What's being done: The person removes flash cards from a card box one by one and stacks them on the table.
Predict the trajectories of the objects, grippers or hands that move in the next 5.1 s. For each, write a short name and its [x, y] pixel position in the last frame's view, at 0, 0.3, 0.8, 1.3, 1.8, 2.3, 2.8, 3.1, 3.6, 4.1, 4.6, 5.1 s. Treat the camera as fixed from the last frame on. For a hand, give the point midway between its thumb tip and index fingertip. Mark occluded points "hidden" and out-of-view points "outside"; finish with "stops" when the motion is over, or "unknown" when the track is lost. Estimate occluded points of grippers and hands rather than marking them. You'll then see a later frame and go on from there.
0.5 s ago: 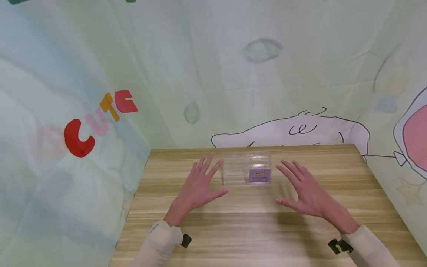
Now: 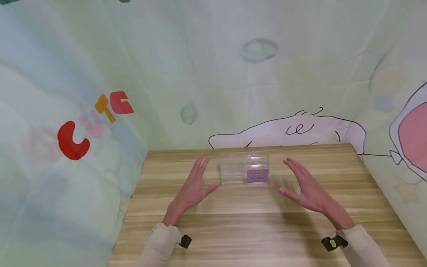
left hand: [206, 169] [203, 166] [205, 168] [212, 168] [212, 165] [215, 167] stops
right hand: [273, 174] [276, 172] [279, 171] [276, 173] [277, 174] [276, 175] [277, 176] [272, 176] [265, 173] [261, 172] stops

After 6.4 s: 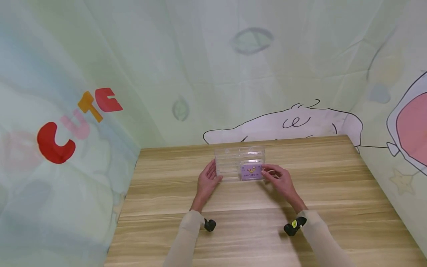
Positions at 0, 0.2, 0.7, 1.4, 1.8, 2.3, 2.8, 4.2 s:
purple sandals flash card: [252, 171] [252, 171] [251, 172] [251, 174] [252, 173] [258, 172] [266, 179] [276, 195]
right hand: [254, 169] [254, 170] [253, 169] [252, 170] [252, 169] [258, 166] [266, 170] [274, 186]

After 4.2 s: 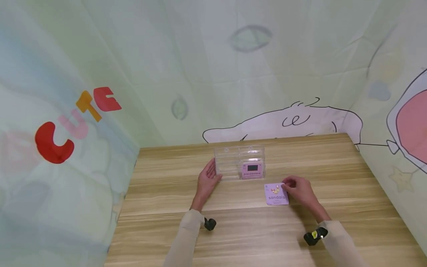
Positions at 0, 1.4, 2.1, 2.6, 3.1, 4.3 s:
right hand: [274, 184] [271, 177] [259, 170] [253, 168] stops

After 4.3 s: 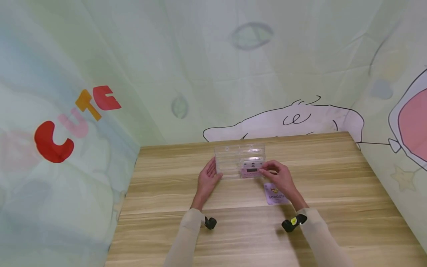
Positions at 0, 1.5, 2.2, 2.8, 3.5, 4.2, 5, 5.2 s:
pink blackboard flash card: [252, 172] [255, 170] [262, 174] [270, 180] [277, 191] stops
right hand: [252, 168] [255, 164] [261, 165] [268, 170] [274, 179] [273, 180] stops

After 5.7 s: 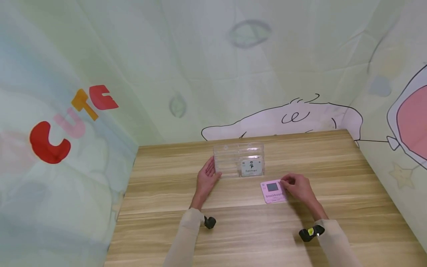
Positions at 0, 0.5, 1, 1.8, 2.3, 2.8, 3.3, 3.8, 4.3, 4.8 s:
right hand: [272, 181] [273, 183] [272, 179] [262, 169] [255, 167] [254, 166] [252, 165] stops

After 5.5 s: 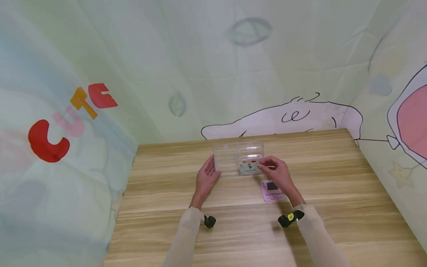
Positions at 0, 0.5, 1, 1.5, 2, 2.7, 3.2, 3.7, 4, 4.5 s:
white father flash card: [250, 168] [250, 169] [250, 168] [254, 167] [260, 173] [271, 185] [274, 190] stops
right hand: [250, 163] [250, 164] [249, 164] [253, 161] [258, 163] [268, 173] [270, 177] [268, 177] [269, 177] [272, 179]

